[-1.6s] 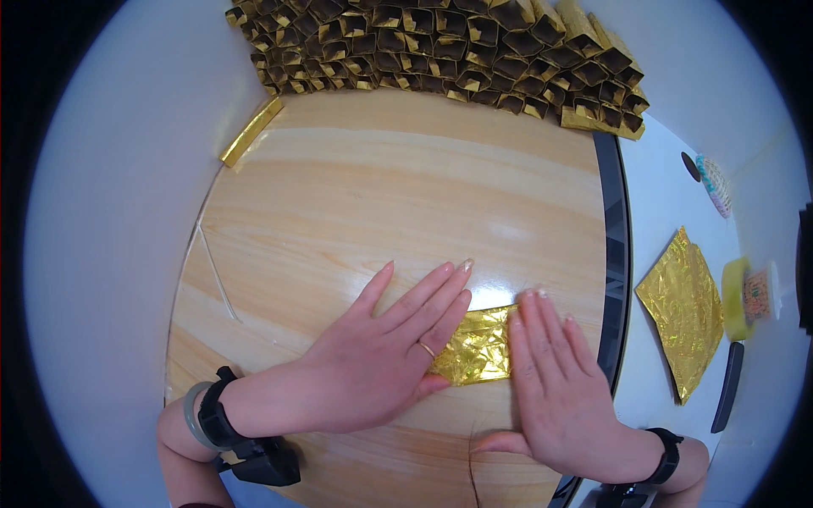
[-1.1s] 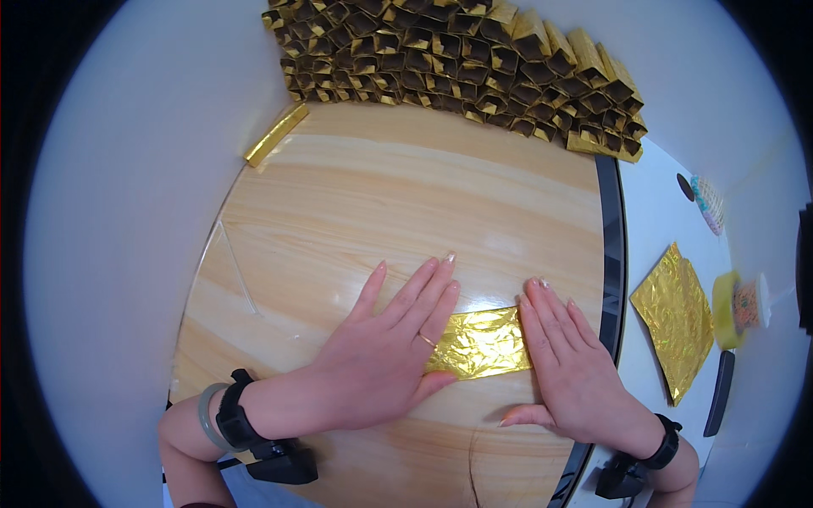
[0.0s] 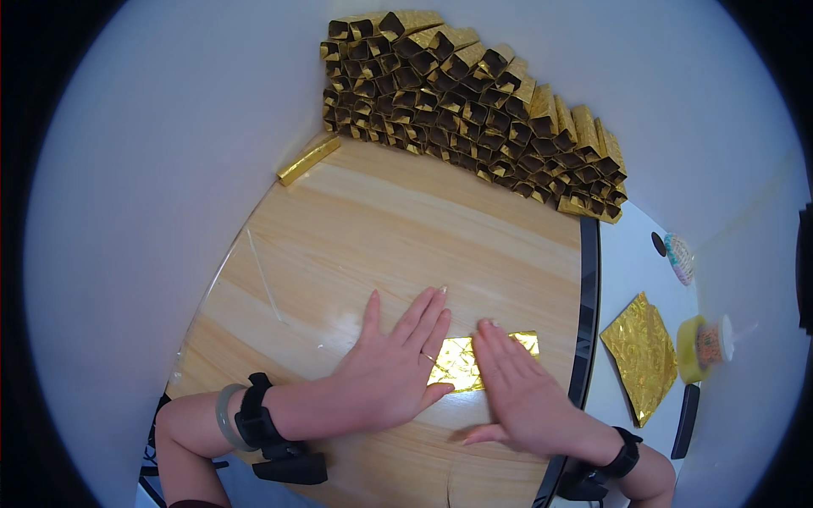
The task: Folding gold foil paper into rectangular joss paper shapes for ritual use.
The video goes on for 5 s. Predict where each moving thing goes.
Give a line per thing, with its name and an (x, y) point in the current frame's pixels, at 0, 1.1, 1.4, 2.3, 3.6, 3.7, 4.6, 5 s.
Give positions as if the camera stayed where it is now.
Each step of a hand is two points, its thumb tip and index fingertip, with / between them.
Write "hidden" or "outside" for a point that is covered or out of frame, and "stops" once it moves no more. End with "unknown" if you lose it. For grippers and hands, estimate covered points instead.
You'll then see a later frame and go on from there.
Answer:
folded gold foil sheet: (478, 362) (482, 360) (483, 356) (483, 361) (482, 369) (483, 369) (489, 370) (490, 373)
left hand: (446, 386)/(439, 313) (439, 395)/(430, 300) (425, 386)/(464, 319) (434, 346)/(435, 315) (435, 413)/(436, 398) (435, 411)/(433, 395) (433, 397)/(434, 389) (437, 401)/(437, 394)
right hand: (457, 443)/(483, 337) (501, 419)/(526, 324) (521, 405)/(555, 310) (539, 404)/(533, 390) (542, 401)/(549, 389) (543, 397)/(552, 388) (539, 390)/(547, 379) (541, 391)/(548, 381)

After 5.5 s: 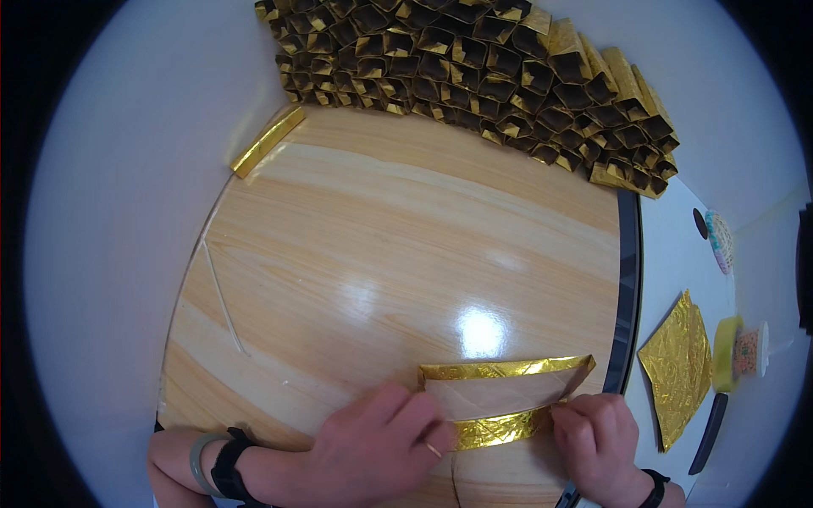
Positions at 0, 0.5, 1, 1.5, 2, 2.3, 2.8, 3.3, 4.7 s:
folded gold foil sheet: (500, 401) (502, 397) (501, 390) (501, 385) (501, 384) (500, 379) (500, 379) (506, 378) (518, 427)
left hand: (423, 434)/(445, 426) (422, 450)/(485, 423) (418, 446)/(477, 418) (408, 445)/(421, 424) (401, 448)/(434, 419) (402, 452)/(420, 420) (391, 447)/(429, 418) (390, 446)/(423, 424) (484, 465)/(481, 382)
right hand: (552, 420)/(563, 401) (539, 448)/(517, 411) (540, 442)/(514, 407) (542, 440)/(507, 410) (537, 446)/(511, 411) (535, 440)/(512, 404) (550, 446)/(562, 401) (533, 471)/(563, 404) outside

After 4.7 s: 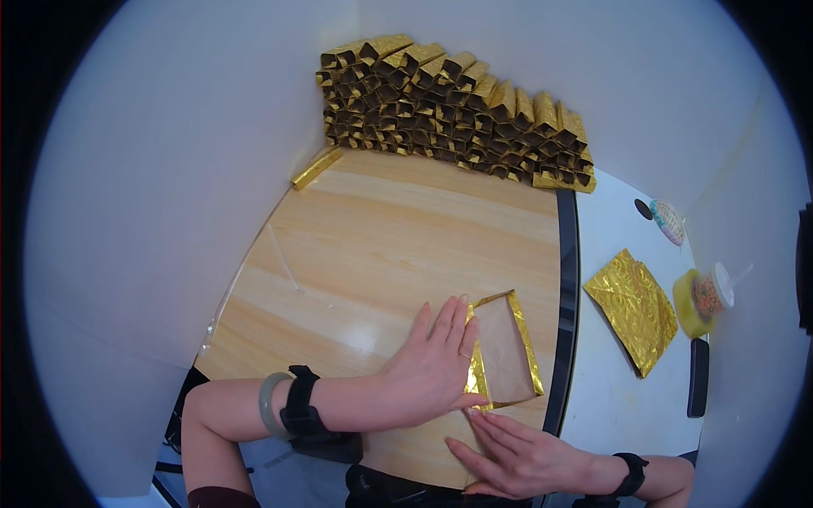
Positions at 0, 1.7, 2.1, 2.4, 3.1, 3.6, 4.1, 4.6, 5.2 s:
folded gold foil sheet: (499, 351) (472, 375) (473, 371) (475, 371) (477, 373) (473, 372) (474, 360) (473, 364) (475, 367)
left hand: (479, 398)/(467, 321) (424, 375)/(433, 366) (416, 390)/(418, 378) (428, 423)/(423, 398) (429, 427)/(421, 404) (434, 428)/(428, 412) (431, 397)/(427, 390) (426, 400)/(424, 393) (429, 387)/(427, 376)
right hand: (465, 486)/(454, 438) (533, 390)/(532, 379) (529, 383)/(529, 368) (534, 379)/(527, 363) (532, 391)/(536, 369) (531, 388)/(535, 378) (530, 364)/(536, 356) (529, 364)/(535, 357) (523, 369)/(528, 356)

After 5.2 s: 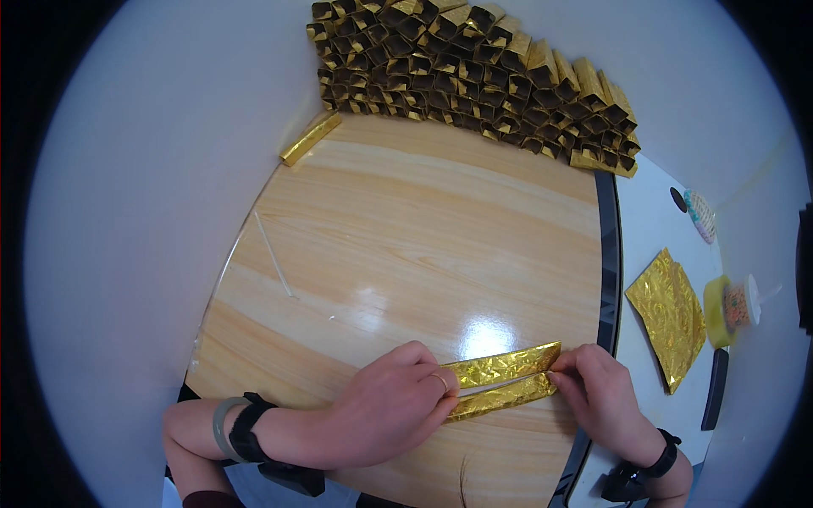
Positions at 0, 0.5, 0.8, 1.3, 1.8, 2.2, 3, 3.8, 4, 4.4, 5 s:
folded gold foil sheet: (503, 382) (500, 381) (501, 362) (502, 363) (499, 364) (503, 361) (504, 363) (506, 361) (507, 356) (504, 361) (512, 361)
left hand: (450, 407)/(449, 395) (445, 400)/(457, 386) (452, 397)/(474, 373) (445, 395)/(483, 366) (445, 397)/(477, 376) (437, 397)/(475, 379) (495, 391)/(530, 382) (463, 410)/(512, 337) (466, 409)/(505, 314) (460, 410)/(493, 346) (454, 407)/(475, 366)
right hand: (553, 382)/(560, 369) (552, 376)/(560, 364) (549, 343)/(558, 330) (505, 410)/(512, 339) (523, 439)/(534, 328) (497, 467)/(499, 352) (518, 437)/(528, 323) unknown

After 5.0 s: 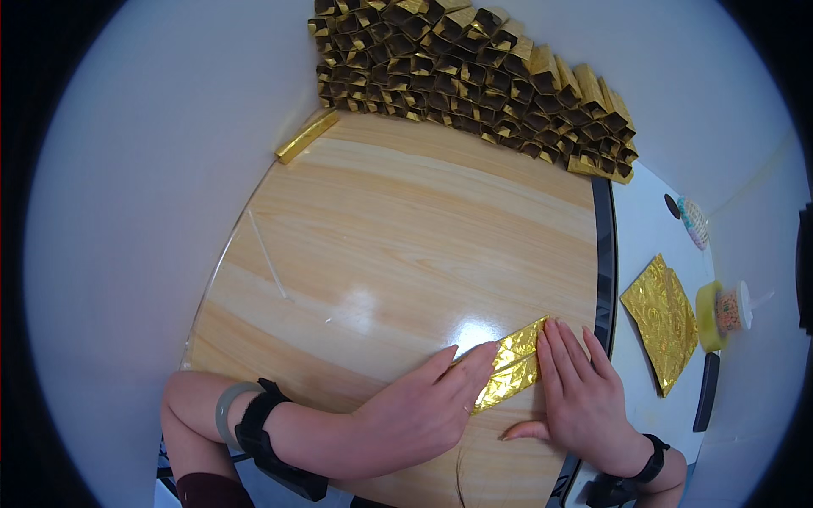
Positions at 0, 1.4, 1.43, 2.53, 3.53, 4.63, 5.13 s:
left hand: (452, 410)/(473, 369) (467, 375)/(475, 357) (467, 372)/(474, 354) (468, 370)/(476, 356) (492, 386)/(469, 381) (472, 405)/(510, 376) (485, 375)/(531, 330)
right hand: (506, 431)/(549, 342) (559, 369)/(555, 346) (560, 366)/(557, 343) (552, 380)/(546, 357) (562, 368)/(541, 356) (512, 450)/(555, 356) (511, 459)/(512, 356)

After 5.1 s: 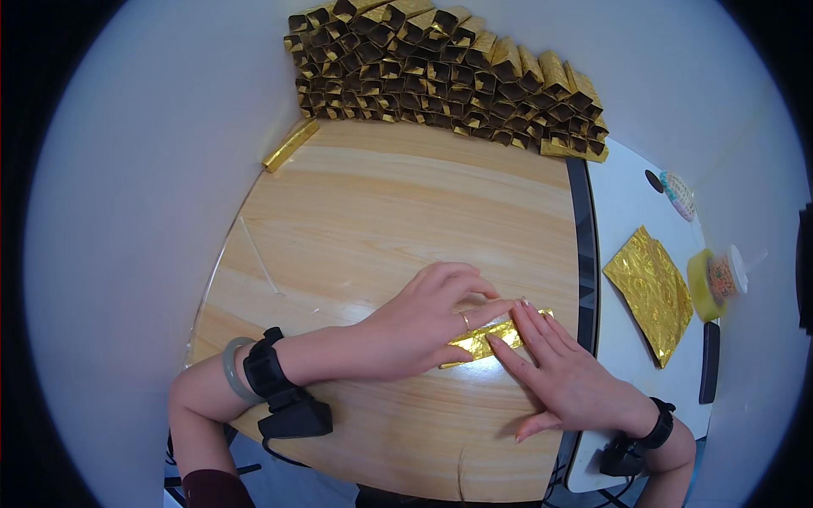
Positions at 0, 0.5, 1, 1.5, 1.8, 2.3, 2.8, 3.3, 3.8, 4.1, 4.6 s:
folded gold foil sheet: (497, 339) (492, 338) (497, 334) (508, 330) (523, 306) (518, 310) (517, 314) (516, 315) (518, 314) (507, 322) (511, 308)
left hand: (472, 355)/(511, 306) (456, 366)/(471, 276) (459, 367)/(465, 276) (465, 370)/(504, 337) (479, 377)/(506, 333) (477, 397)/(496, 344) (469, 396)/(487, 348) (468, 392)/(486, 346) (464, 395)/(483, 350) (453, 398)/(475, 355) (458, 387)/(476, 345)
right hand: (507, 440)/(497, 334) (521, 422)/(526, 316) (486, 440)/(472, 335) (536, 397)/(539, 301) (547, 342)/(550, 260) (545, 353)/(544, 269) (545, 352)/(547, 265) unknown

